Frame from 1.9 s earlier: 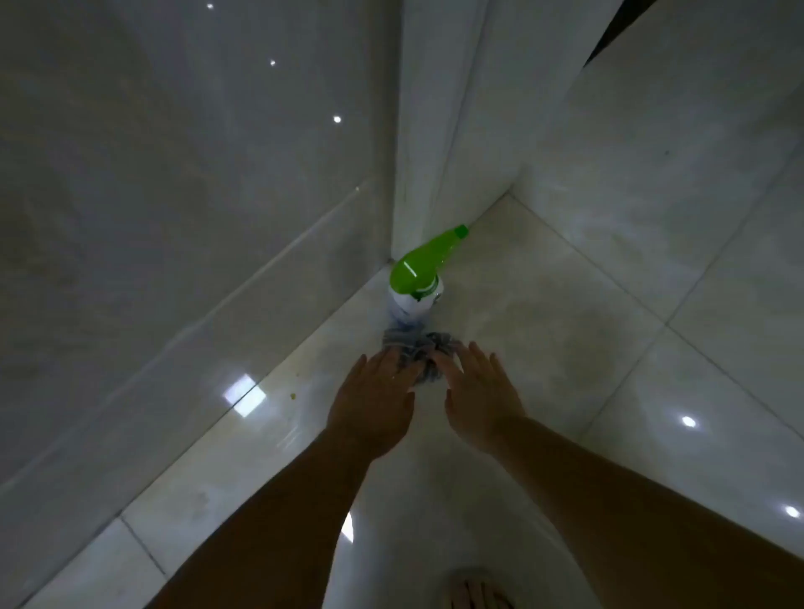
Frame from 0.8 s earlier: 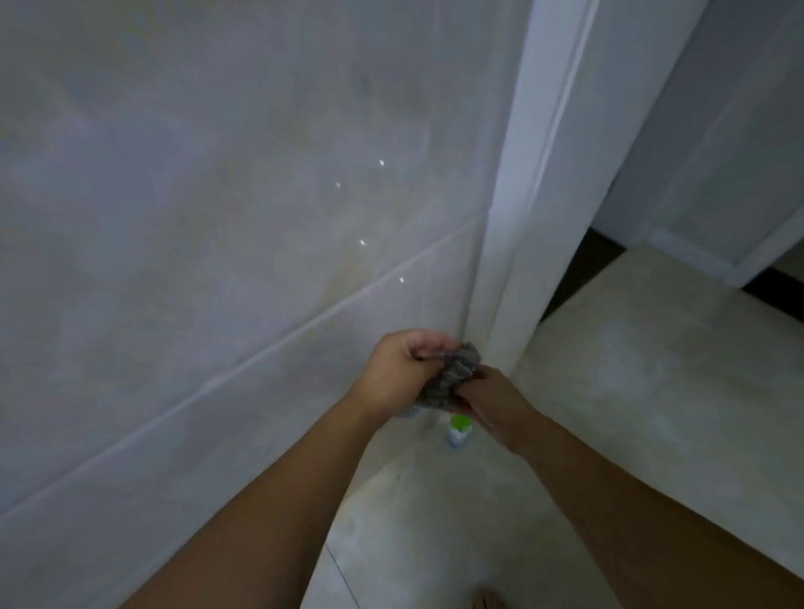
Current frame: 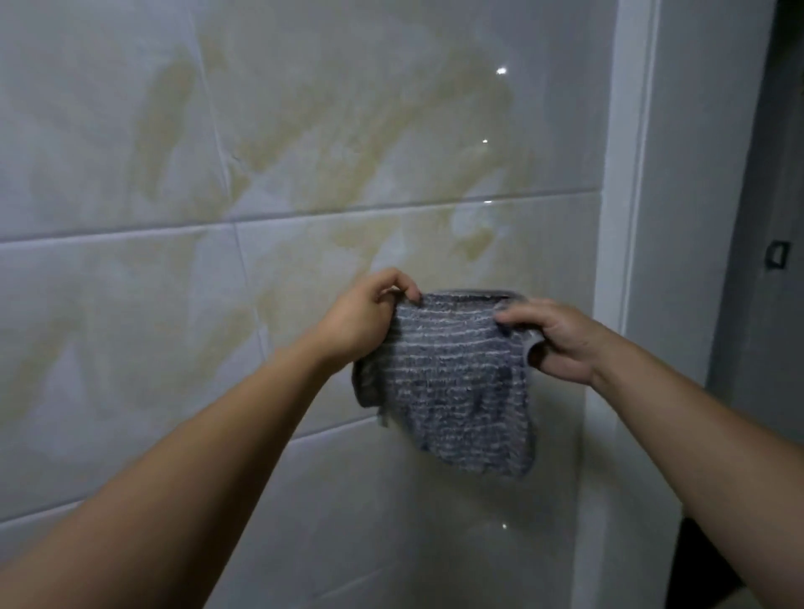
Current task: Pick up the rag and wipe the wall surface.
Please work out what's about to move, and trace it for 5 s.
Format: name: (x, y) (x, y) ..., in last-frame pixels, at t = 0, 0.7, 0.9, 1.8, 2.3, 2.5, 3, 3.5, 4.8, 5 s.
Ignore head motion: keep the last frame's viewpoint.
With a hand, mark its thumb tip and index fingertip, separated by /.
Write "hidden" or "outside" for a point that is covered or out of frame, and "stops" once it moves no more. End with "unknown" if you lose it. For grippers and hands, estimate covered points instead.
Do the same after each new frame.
gray striped rag: (455, 377) (383, 299) (379, 288) (410, 195) (396, 129) (389, 102) (368, 81) (347, 3) outside (353, 33)
left hand: (396, 291)/(417, 293) (294, 234)/(307, 245) (286, 213)/(267, 171) (304, 134)/(301, 139) (279, 42)/(286, 59) (272, 2)/(299, 24) (325, 53)/(316, 14) outside outside (356, 9)/outside
right hand: (488, 327)/(476, 308) (434, 221)/(422, 246) (439, 237)/(436, 229) (502, 140)/(490, 151) (486, 55)/(486, 68) (480, 31)/(472, 39) (404, 53)/(403, 35) outside outside (369, 18)/outside

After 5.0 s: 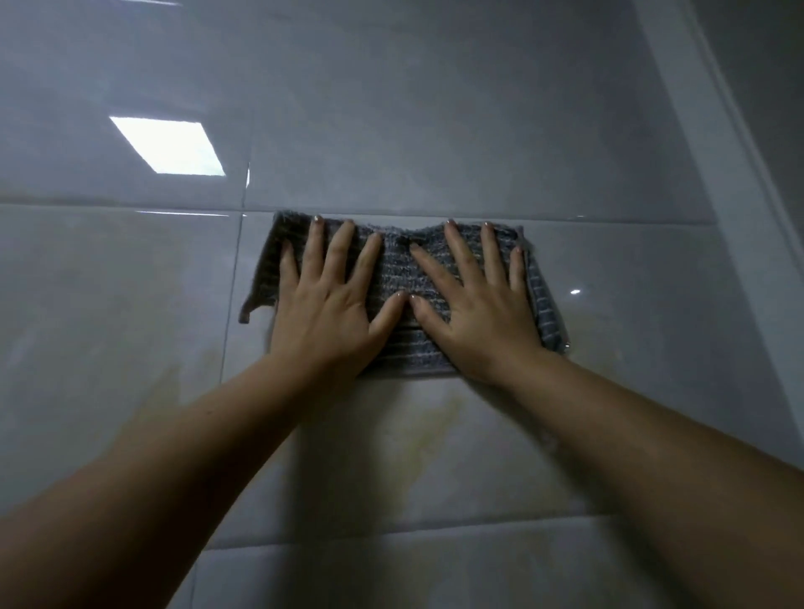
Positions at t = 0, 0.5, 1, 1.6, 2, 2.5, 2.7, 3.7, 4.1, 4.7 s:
gray striped rag: (404, 299) (519, 286) (588, 291) (615, 290) (504, 318) (336, 339) (313, 366) (608, 356) (661, 399) (425, 446)
left hand: (404, 282)/(374, 222) (526, 276)/(489, 219) (598, 275)/(569, 221) (622, 286)/(598, 231) (495, 312)/(476, 251) (321, 336)/(304, 270) (299, 363)/(279, 296) (611, 352)/(575, 291) (658, 400)/(623, 334) (409, 450)/(387, 380)
right hand: (420, 287)/(424, 233) (531, 281)/(529, 229) (602, 280)/(600, 232) (624, 291)/(627, 242) (505, 316)/(514, 261) (342, 336)/(359, 278) (322, 367)/(334, 304) (623, 359)/(615, 307) (672, 401)/(668, 344) (436, 450)/(443, 380)

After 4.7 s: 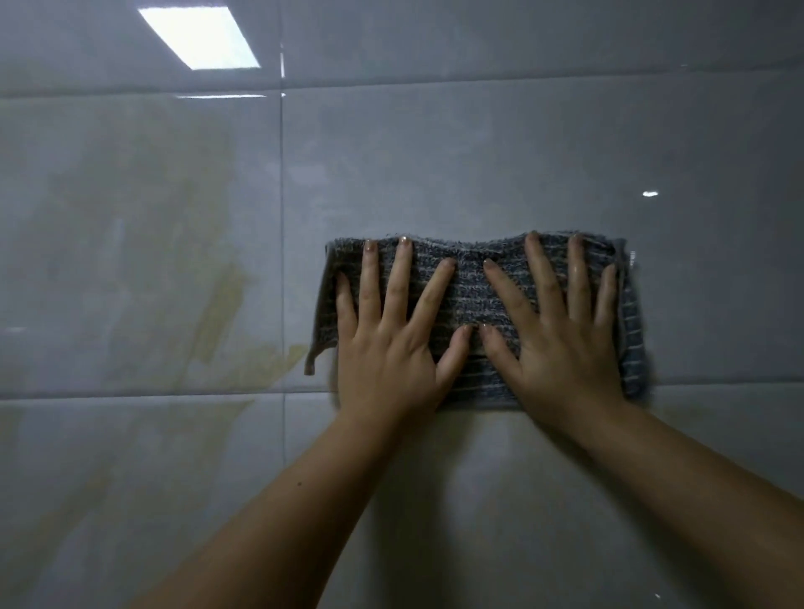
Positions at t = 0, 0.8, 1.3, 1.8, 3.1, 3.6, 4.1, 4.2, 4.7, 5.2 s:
gray striped rag: (475, 321) (381, 334) (647, 307) (736, 303) (179, 326) (180, 201) (188, 171) (175, 139) (182, 150) (77, 83)
left hand: (459, 324)/(438, 260) (369, 334)/(347, 269) (652, 308)/(625, 238) (729, 308)/(709, 239) (161, 324)/(143, 260) (151, 199)/(137, 135) (152, 161)/(143, 100) (137, 131)/(128, 69) (151, 133)/(147, 67) (47, 75)/(34, 13)
right hand: (486, 325)/(495, 262) (392, 337)/(394, 277) (673, 310)/(675, 250) (752, 305)/(767, 244) (187, 330)/(196, 267) (171, 198)/(187, 136) (176, 156)/(194, 90) (163, 128)/(180, 66) (171, 137)/(195, 78) (60, 73)/(76, 13)

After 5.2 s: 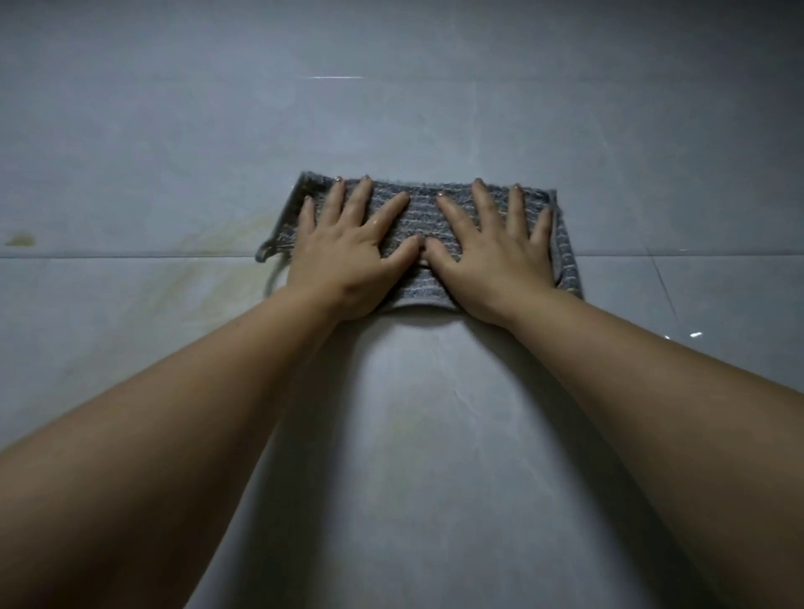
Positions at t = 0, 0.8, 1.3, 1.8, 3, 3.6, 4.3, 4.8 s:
gray striped rag: (426, 245) (501, 238) (392, 267) (331, 425) (246, 267) (195, 290) (178, 449) (136, 465)
left hand: (420, 238)/(403, 189) (498, 228)/(481, 182) (372, 263)/(361, 212) (305, 423)/(294, 348) (222, 257)/(215, 208) (161, 281)/(160, 227) (139, 436)/(137, 360) (87, 472)/(91, 392)
right hand: (429, 237)/(442, 191) (505, 231)/(517, 187) (386, 264)/(406, 216) (330, 427)/(353, 353) (230, 260)/(258, 208) (171, 284)/(200, 229) (159, 452)/(194, 372) (110, 473)/(149, 389)

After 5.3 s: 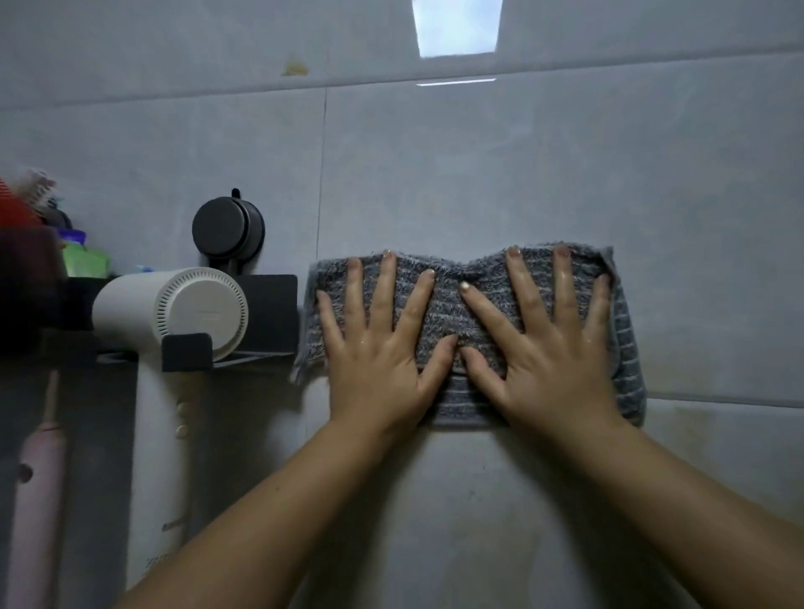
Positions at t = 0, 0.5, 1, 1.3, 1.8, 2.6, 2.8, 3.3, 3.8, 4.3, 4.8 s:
gray striped rag: (470, 338) (452, 305) (674, 325) outside (756, 353) (431, 439) (400, 512) (358, 538) (427, 461) outside outside
left hand: (452, 332)/(429, 269) (430, 305)/(410, 240) (675, 324)/(645, 252) outside (723, 351)/(705, 279) (398, 438)/(379, 373) (377, 497)/(362, 430) (339, 528)/(322, 458) (400, 460)/(380, 398) outside/(365, 555) outside/(336, 562)
right hand: (476, 339)/(481, 277) (453, 310)/(466, 249) (700, 330)/(707, 262) outside (757, 360)/(779, 288) (427, 447)/(434, 385) (403, 514)/(406, 451) (364, 546)/(359, 485) (431, 469)/(433, 406) outside/(400, 573) outside/(373, 598)

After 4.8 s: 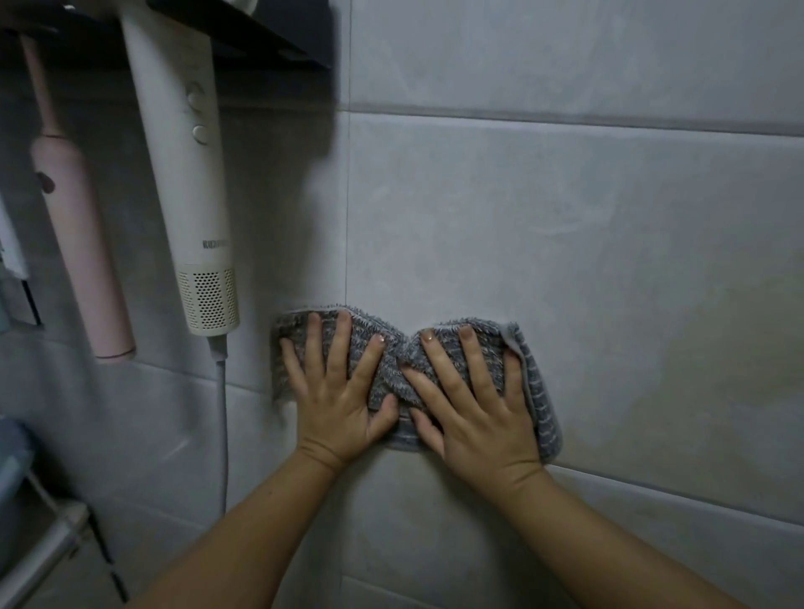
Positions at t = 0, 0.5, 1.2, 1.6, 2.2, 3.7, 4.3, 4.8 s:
gray striped rag: (412, 383) (530, 369) (701, 311) outside outside (633, 395) (511, 403) (638, 434)
left hand: (395, 378)/(380, 321) (510, 362)/(507, 299) (681, 289)/(695, 206) (785, 323)/outside outside (604, 388)/(616, 324) (497, 400)/(496, 344) (630, 430)/(642, 374)
right hand: (420, 396)/(415, 353) (537, 380)/(541, 332) (722, 296)/(773, 221) outside outside (638, 393)/(670, 341) (520, 413)/(531, 369) (656, 440)/(679, 395)

